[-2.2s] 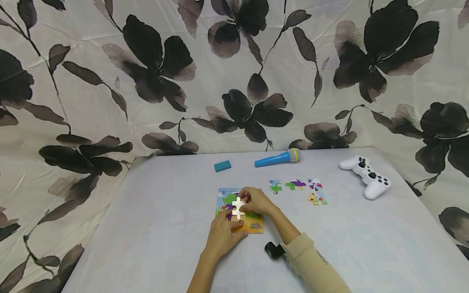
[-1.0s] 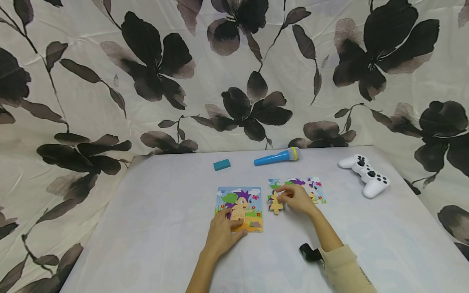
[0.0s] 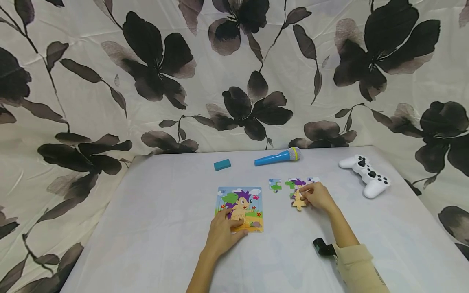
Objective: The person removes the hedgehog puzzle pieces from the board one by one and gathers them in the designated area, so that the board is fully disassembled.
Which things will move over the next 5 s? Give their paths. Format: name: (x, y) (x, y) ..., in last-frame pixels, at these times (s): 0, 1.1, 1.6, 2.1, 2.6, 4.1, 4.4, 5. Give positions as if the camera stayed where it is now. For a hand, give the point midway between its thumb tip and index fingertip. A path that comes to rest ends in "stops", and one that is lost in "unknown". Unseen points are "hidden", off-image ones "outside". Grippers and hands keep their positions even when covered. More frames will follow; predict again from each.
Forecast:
right hand: (294, 192) (283, 195) (282, 196) (282, 198) (282, 197) (223, 202) stops

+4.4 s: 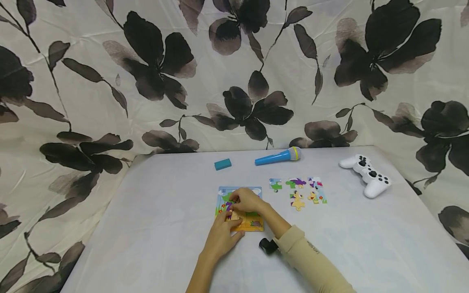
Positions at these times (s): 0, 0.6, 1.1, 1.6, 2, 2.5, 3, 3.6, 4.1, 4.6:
puzzle piece with purple spines and flowers: (226, 208) (226, 208) (229, 208) (233, 206) (257, 198) (281, 196) (279, 198) (276, 199) stops
right hand: (223, 203) (224, 204) (226, 200) (235, 196) (255, 191) (277, 188) (275, 190) (268, 199) stops

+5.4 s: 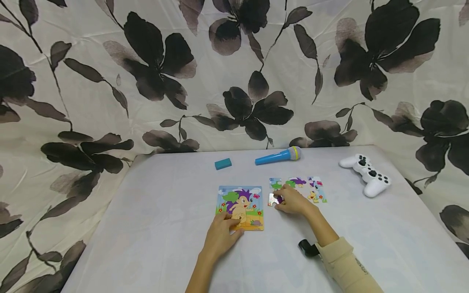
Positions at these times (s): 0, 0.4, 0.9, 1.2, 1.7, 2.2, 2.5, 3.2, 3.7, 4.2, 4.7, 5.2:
right hand: (267, 200) (267, 199) (267, 199) (269, 199) (269, 199) (271, 201) (270, 200) (248, 202) (239, 214) (241, 216) stops

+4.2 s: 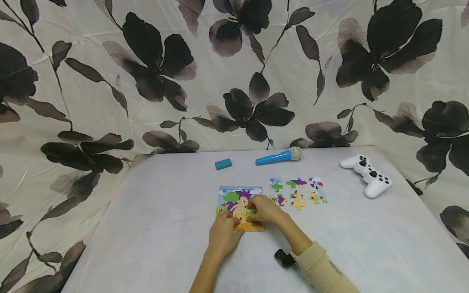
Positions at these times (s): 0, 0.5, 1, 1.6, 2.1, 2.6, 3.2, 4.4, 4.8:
orange and green corner puzzle piece with rock: (255, 224) (255, 224) (255, 224) (256, 226) (256, 224) (254, 220) (292, 218) (337, 222) (335, 220)
right hand: (240, 214) (243, 215) (243, 215) (242, 218) (243, 219) (244, 212) (282, 208) (327, 214) (325, 212)

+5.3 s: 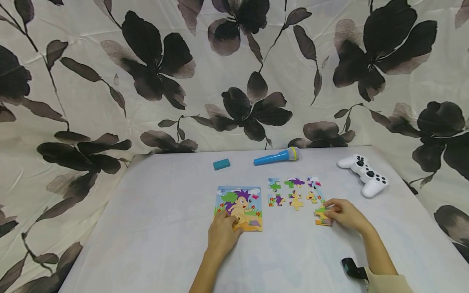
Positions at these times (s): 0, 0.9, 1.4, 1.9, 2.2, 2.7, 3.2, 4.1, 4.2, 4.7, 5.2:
left hand: (234, 224) (235, 224) (233, 224) (229, 221) (225, 218) (222, 216) stops
right hand: (315, 210) (313, 213) (306, 205) (266, 201) (247, 207) (231, 212) stops

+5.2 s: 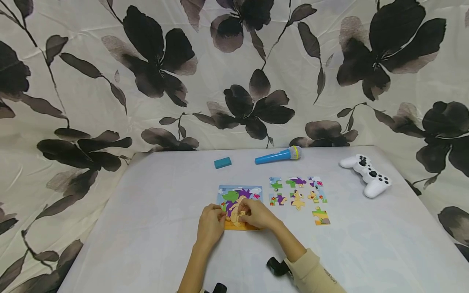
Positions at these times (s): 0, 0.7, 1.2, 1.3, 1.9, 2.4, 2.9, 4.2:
orange and tan hedgehog-feet puzzle piece: (239, 220) (251, 213) (275, 215) (279, 216) (298, 216) stops
right hand: (233, 214) (245, 206) (268, 209) (272, 210) (290, 210) (291, 214) (290, 216) (289, 218)

